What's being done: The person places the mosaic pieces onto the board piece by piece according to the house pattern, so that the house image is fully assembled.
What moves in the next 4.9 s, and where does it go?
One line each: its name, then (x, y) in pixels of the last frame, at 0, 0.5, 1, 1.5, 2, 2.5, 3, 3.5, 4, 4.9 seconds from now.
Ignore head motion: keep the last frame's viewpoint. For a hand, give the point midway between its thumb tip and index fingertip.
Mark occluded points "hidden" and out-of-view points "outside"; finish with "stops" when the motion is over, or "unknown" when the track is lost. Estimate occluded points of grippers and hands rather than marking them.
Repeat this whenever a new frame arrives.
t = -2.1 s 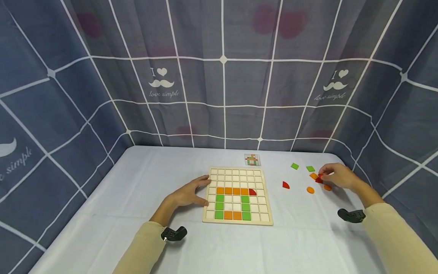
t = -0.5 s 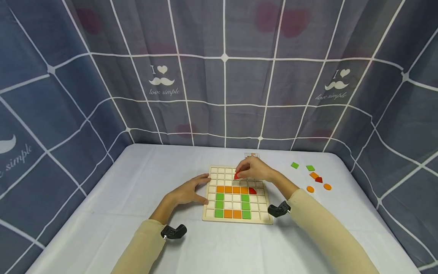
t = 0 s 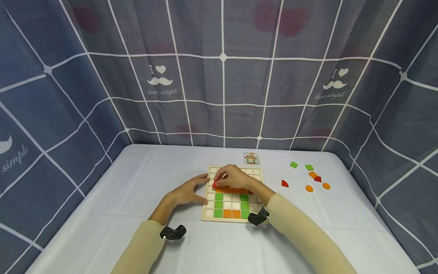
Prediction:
green square piece: (294, 164) (294, 164) (294, 164) (294, 164) (294, 164) (294, 164) (294, 164) (294, 164) (293, 165) (283, 167)
right hand: (213, 185) (210, 190) (209, 191) (210, 191) (222, 185) (238, 181) (261, 170) (289, 159) (295, 165) (284, 168)

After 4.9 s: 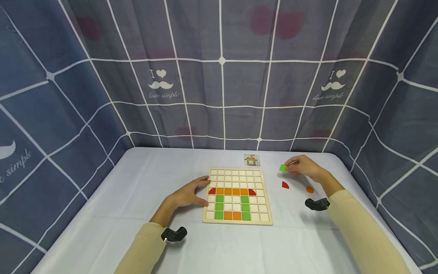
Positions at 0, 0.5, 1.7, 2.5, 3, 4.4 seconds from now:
green square piece: (283, 168) (263, 175) (229, 183) stops
right hand: (284, 169) (265, 175) (228, 182) (227, 182) (242, 175) (307, 159)

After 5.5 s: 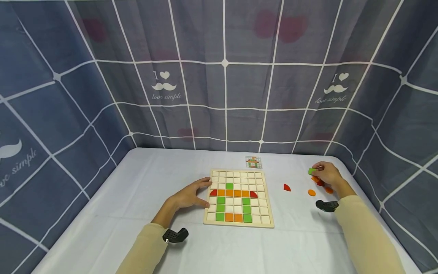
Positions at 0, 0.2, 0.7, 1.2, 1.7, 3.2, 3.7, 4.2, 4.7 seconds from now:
green square piece: (311, 171) (309, 169) (297, 168) (286, 172) (274, 176) (237, 186) stops
right hand: (313, 172) (311, 169) (299, 168) (288, 173) (275, 177) (235, 187) (241, 182) (262, 182) (282, 184)

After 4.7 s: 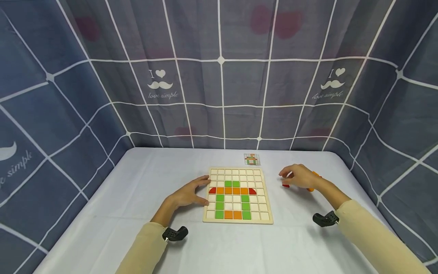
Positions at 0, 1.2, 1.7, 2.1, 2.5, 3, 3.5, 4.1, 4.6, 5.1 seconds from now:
red quarter-circle piece: (286, 186) (271, 183) (251, 183) (246, 183) stops
right hand: (280, 181) (270, 184) (250, 183) (244, 183) (241, 185) (240, 185) (242, 184) (265, 174) (295, 169) (320, 180)

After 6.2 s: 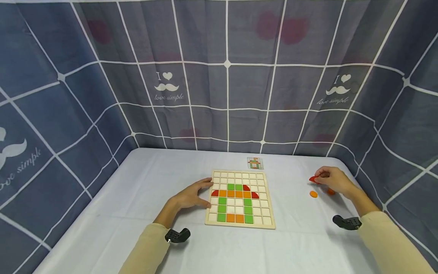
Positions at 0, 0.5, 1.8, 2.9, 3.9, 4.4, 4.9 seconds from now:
red quarter-circle piece: (313, 179) (288, 177) (228, 182) (224, 186) stops
right hand: (315, 180) (289, 178) (228, 182) (228, 182) (261, 181) (283, 179) (309, 178)

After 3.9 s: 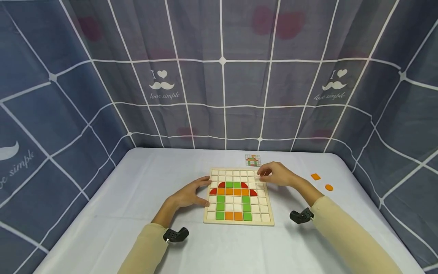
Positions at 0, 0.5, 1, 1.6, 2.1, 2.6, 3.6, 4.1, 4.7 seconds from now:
orange square piece: (315, 177) hidden hidden (317, 176) (305, 170) (280, 171) (237, 177) stops
right hand: (258, 178) (281, 176) (307, 174) (316, 180) (304, 172) (279, 173) (236, 176) (234, 177) (254, 171)

